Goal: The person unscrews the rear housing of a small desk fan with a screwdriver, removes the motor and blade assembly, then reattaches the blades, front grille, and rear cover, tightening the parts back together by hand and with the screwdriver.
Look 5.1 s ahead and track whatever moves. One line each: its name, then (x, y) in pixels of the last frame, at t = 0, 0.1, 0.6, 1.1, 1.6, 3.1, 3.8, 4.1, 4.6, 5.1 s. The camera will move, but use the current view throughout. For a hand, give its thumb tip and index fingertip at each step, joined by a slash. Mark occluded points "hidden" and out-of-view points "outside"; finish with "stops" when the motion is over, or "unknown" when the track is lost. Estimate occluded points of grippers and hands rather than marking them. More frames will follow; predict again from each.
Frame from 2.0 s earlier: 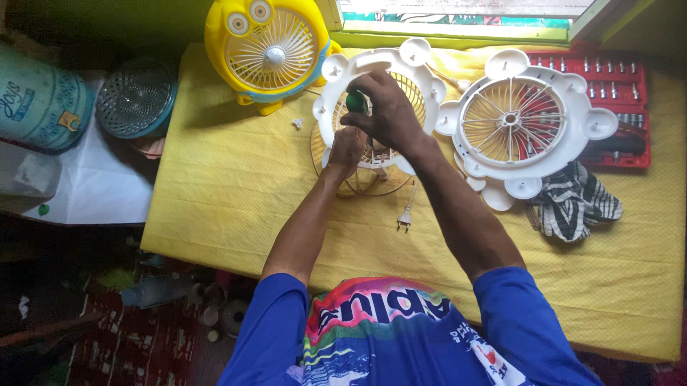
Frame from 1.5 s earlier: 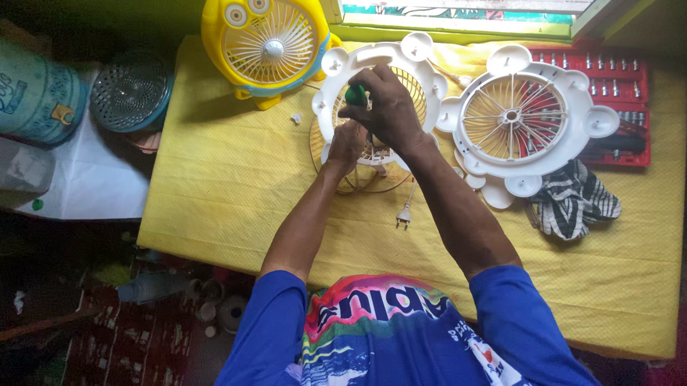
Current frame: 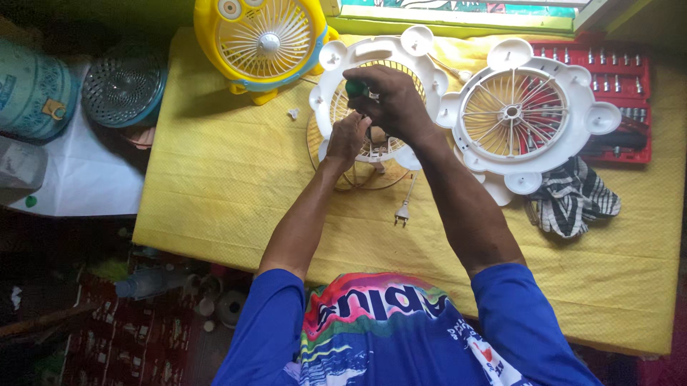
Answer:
green and black screwdriver: (355, 93) (352, 93) (353, 97) (357, 96) (357, 92) (441, 102) (451, 192) (439, 195) (435, 194) (430, 193)
white fan housing with motor: (379, 101) (379, 100) (379, 104) (380, 100) (380, 104) (384, 108) (389, 105) (376, 99) (369, 111) (370, 123)
left hand: (369, 119)/(367, 121) (366, 116)/(366, 116) (367, 116)/(365, 111) (368, 115)/(369, 106) (367, 118)/(368, 115) (357, 118)/(352, 101) (343, 137)/(344, 124) (327, 139)/(328, 124) (324, 144)/(316, 128) (398, 176)/(399, 159)
right hand: (349, 103)/(347, 77) (343, 107)/(350, 79) (355, 106)/(340, 81) (350, 103)/(337, 79) (347, 108)/(355, 77) (469, 61)/(478, 38) (446, 138)/(449, 141) (434, 144)/(439, 144) (435, 144)/(443, 137) (436, 152)/(448, 139)

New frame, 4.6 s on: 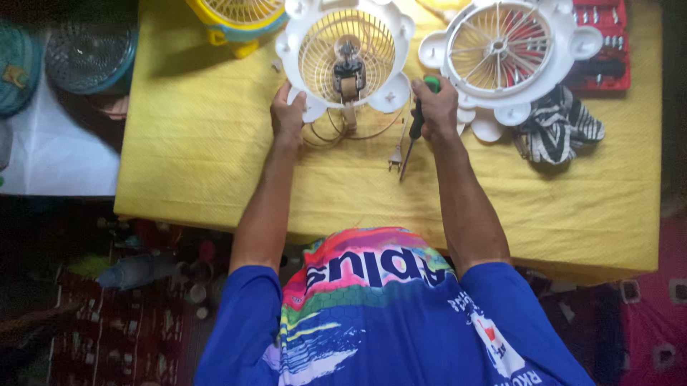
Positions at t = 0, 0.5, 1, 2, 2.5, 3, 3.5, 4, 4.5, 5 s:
green and black screwdriver: (415, 127) (411, 131) (409, 138) (418, 141) (406, 127) stops
white three-blade fan propeller: (468, 118) (468, 118) (468, 118) (468, 118) (468, 118) (468, 118) (468, 118) (464, 110) (452, 132) (447, 128)
left hand: (304, 94)/(295, 79) (379, 117)/(379, 98) (376, 112)/(379, 95) (381, 140)/(381, 130) (398, 140)/(405, 129) (410, 151)/(414, 140) (435, 145)/(441, 138) (447, 140)/(450, 135) (428, 149)/(432, 142) (415, 159)/(411, 149)
right hand: (413, 81)/(421, 76) (415, 93)/(427, 81) (403, 108)/(422, 90) (416, 118)/(415, 113) (429, 129)/(430, 127) (464, 150)/(468, 145) (471, 141)/(469, 135) (480, 127)/(478, 122) (471, 138)/(478, 130) (477, 135)/(479, 123)

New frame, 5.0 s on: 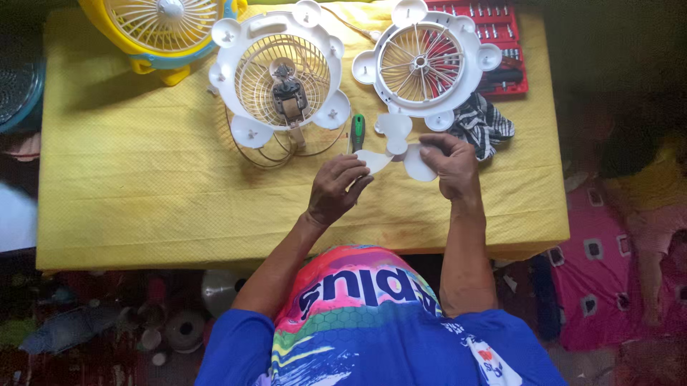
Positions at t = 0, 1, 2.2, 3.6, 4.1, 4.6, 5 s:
white three-blade fan propeller: (396, 147) (356, 141) (340, 126) (337, 110) (323, 105) (319, 106) (326, 113)
left hand: (370, 179)/(366, 171) (345, 144)/(348, 132) (306, 125)/(316, 113) (330, 112)/(334, 106) (318, 111)/(317, 104) (314, 112)/(316, 105) (317, 116)/(318, 110)
right hand: (423, 150)/(422, 138) (377, 133)/(376, 121) (367, 123)/(366, 111) (363, 129)/(370, 100) (354, 128)/(375, 87) (350, 129)/(365, 80) (362, 119)/(371, 80)

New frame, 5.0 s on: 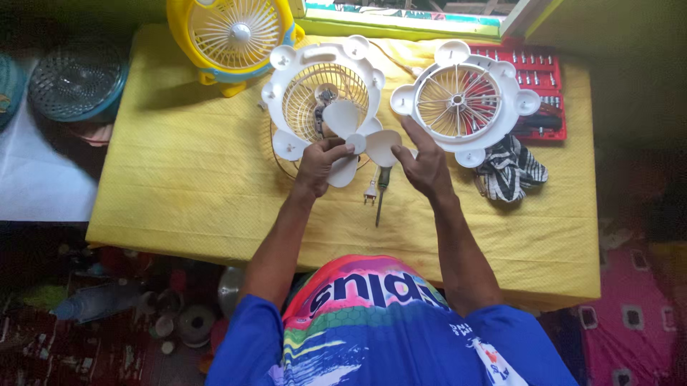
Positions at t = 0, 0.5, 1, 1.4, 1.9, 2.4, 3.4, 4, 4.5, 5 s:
white three-blade fan propeller: (356, 144) (364, 127) (357, 141) (358, 145) (362, 155) (359, 174) (358, 157) (365, 165) (392, 133) (392, 129)
left hand: (349, 146)/(350, 141) (361, 141)/(361, 130) (352, 143)/(353, 136) (353, 147)/(354, 142) (358, 155)/(360, 150) (323, 119)/(318, 110) (330, 117)/(313, 99) (319, 111)/(318, 102) (330, 136)/(322, 121) (349, 142)/(345, 133)
right hand: (389, 152)/(401, 119) (385, 147)/(385, 136) (379, 159)/(382, 126) (392, 148)/(400, 115) (398, 145)/(400, 126) (393, 161)/(389, 152) (394, 157)/(393, 149) (401, 160)/(398, 152) (424, 144)/(426, 138) (422, 144)/(425, 138)

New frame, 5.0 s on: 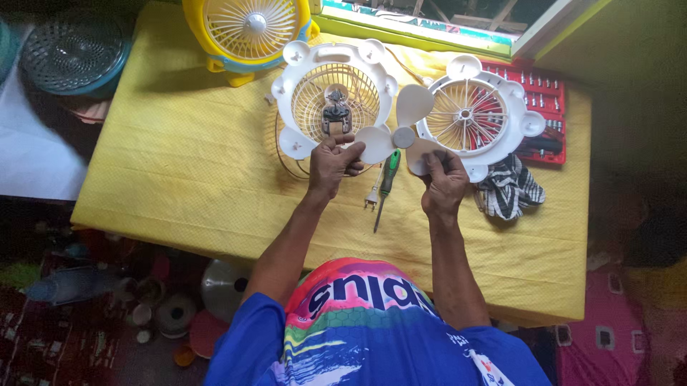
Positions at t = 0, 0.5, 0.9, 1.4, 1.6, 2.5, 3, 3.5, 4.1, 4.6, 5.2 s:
white three-blade fan propeller: (404, 137) (388, 134) (396, 152) (360, 145) (350, 133) (344, 106) (344, 111) (345, 112) (346, 114) stops
left hand: (360, 145)/(355, 136) (352, 143)/(349, 132) (360, 159)/(354, 143) (345, 146)/(345, 127) (336, 133)/(337, 118) (329, 95)/(332, 95) (331, 100)/(327, 96) (333, 101)/(326, 95) (334, 104)/(328, 98) (335, 104)/(329, 100) (334, 108)/(330, 104)
right hand: (432, 155)/(435, 150) (443, 151)/(440, 151) (415, 163)/(414, 155) (379, 145)/(376, 137) (368, 132)/(366, 124) (347, 92)/(355, 82) (341, 100)/(347, 98) (340, 102)/(346, 103) stops

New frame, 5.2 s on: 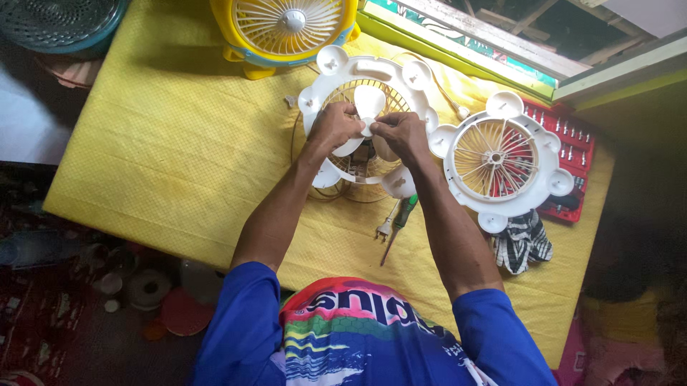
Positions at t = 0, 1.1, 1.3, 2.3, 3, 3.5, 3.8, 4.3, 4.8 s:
white fan housing with motor: (366, 120) (366, 120) (366, 120) (382, 116) (374, 112) (381, 97) stops
white three-blade fan propeller: (367, 127) (366, 120) (366, 116) (373, 99) stops
left hand: (363, 126)/(357, 115) (362, 120)/(356, 108) (358, 116)/(355, 96) (388, 178)/(391, 162) (407, 203)/(410, 192) (447, 241)/(454, 233) (469, 230)/(477, 219) (485, 208)/(496, 197) (492, 197)/(494, 195)
right hand: (373, 126)/(377, 122) (380, 126)/(383, 117) (394, 135)/(393, 122) (425, 196)/(428, 185) (463, 207)/(462, 197) (474, 214)/(472, 206) (493, 220)/(490, 212) (519, 224)/(523, 217) (517, 220)/(518, 210)

